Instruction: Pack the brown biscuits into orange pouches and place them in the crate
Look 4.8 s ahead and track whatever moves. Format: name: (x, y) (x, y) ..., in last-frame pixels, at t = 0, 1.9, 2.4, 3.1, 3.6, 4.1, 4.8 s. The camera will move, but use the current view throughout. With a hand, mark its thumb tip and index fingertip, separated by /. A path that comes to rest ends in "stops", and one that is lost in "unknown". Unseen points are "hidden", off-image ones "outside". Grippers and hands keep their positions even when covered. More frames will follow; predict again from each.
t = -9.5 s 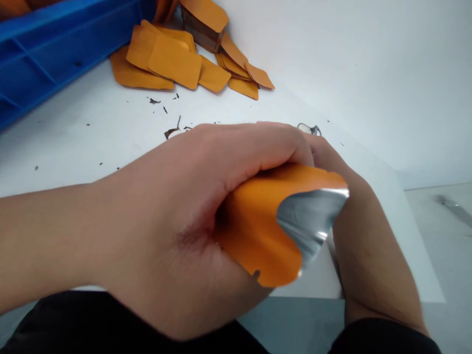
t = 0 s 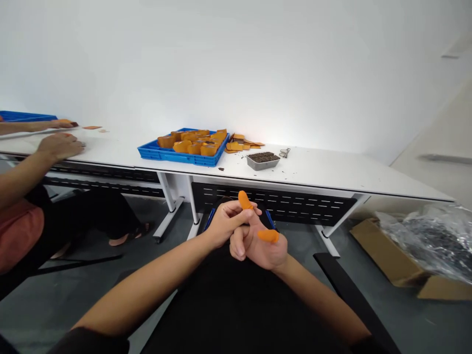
left hand: (254, 207)/(256, 207) (269, 247)/(279, 238) (268, 269)/(280, 264) (260, 242)/(282, 242) (225, 201)/(265, 202) (252, 217)/(259, 214) (248, 213)/(249, 204)
right hand: (263, 228)/(228, 203) (235, 281)/(240, 269) (250, 249)/(272, 258) (255, 253)/(246, 219) (249, 248)/(240, 218) (258, 234)/(241, 223) (265, 209)/(241, 221)

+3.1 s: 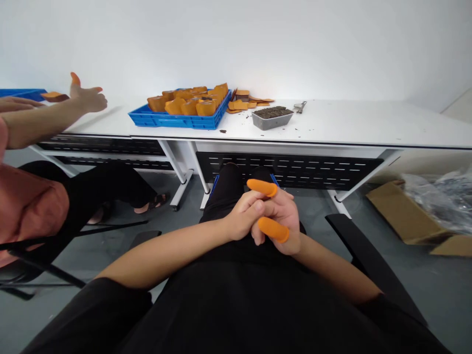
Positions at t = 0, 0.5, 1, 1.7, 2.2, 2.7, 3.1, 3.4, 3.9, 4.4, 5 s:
orange foil pouch: hidden hidden hidden (240, 105) (240, 105) (240, 105) (240, 105) (240, 105) (247, 104) (255, 84) (269, 79)
left hand: (264, 203)/(291, 204) (216, 156)/(269, 157) (254, 178)/(264, 175) (252, 177)/(252, 166) (220, 149)/(228, 156) (270, 93)/(272, 95) (245, 94)/(245, 90) (244, 110)/(236, 109) (248, 110)/(242, 109) (254, 88)/(256, 87) (270, 82)/(263, 100)
right hand: (257, 216)/(248, 181) (251, 211)/(241, 180) (263, 196)/(243, 186) (271, 170)/(244, 186) (298, 135)/(264, 141) unknown

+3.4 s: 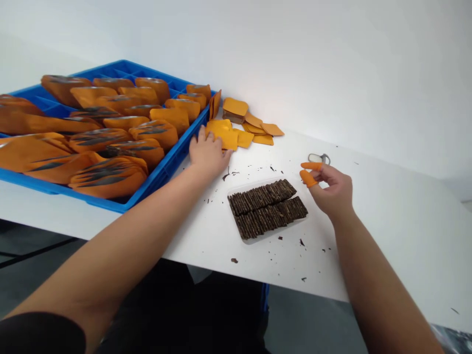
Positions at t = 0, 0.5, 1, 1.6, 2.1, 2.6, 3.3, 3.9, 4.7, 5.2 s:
orange foil pouch: (226, 139) (236, 141) (253, 129) (282, 165) (295, 165) (286, 182) (298, 181) (289, 182) (295, 192) (294, 217)
left hand: (228, 149)/(217, 138) (235, 152)/(227, 142) (248, 138)/(254, 127) (283, 171)/(256, 196) (277, 169)/(262, 186) (285, 185)/(264, 191) (284, 179)/(286, 177) (295, 214)/(284, 145) (303, 228)/(292, 154) (307, 230)/(307, 180)
right hand: (303, 172)/(300, 168) (296, 178)/(293, 173) (298, 175)/(298, 175) (295, 188)/(293, 168) (292, 186)/(293, 172) (304, 184)/(301, 177) (290, 198)/(297, 181) (284, 189)/(289, 191) unknown

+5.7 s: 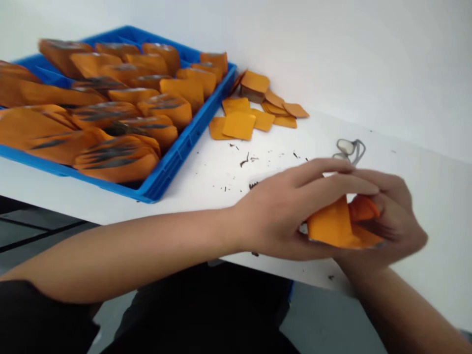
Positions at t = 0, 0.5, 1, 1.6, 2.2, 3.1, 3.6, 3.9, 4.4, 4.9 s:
orange foil pouch: (338, 224) (330, 205) (329, 202) (332, 204) (315, 203) (316, 202) (317, 190) (314, 193) (315, 197) (318, 206)
left hand: (355, 248)/(377, 201) (346, 224)/(356, 196) (320, 228)/(353, 181) (315, 226)/(347, 178) (319, 216)/(341, 170) (352, 239)/(340, 182) (392, 240)/(327, 185) (370, 227)/(326, 187) (368, 225)/(322, 189) (366, 252)/(335, 198)
right hand: (329, 204)/(334, 212) (314, 206)/(331, 206) (343, 220)/(353, 206) (333, 209)/(353, 216) (332, 207)/(330, 222) (306, 220)/(293, 214) (377, 206)/(385, 155) (343, 196)/(346, 193) (350, 204)/(344, 197) (337, 206)/(331, 193)

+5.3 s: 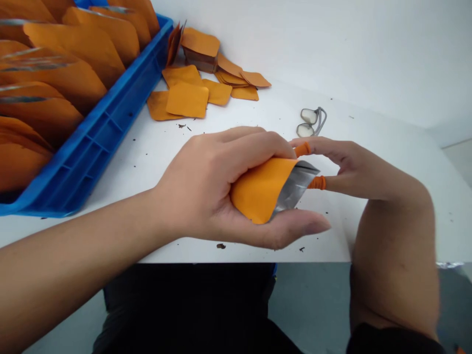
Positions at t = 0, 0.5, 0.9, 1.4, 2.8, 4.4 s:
orange foil pouch: (271, 189) (274, 199) (275, 203) (275, 197) (268, 166) (265, 161)
brown biscuit: hidden hidden hidden (310, 155) (356, 167) (283, 158)
left hand: (329, 219)/(294, 170) (325, 247)/(295, 186) (327, 252)/(299, 182) (331, 219)/(300, 173) (296, 186)/(272, 140) (280, 176)/(266, 138)
right hand: (299, 182)/(289, 164) (294, 176)/(286, 159) (292, 180)/(286, 159) (312, 171)/(305, 136) (404, 211)/(362, 123) (278, 200)/(295, 140)

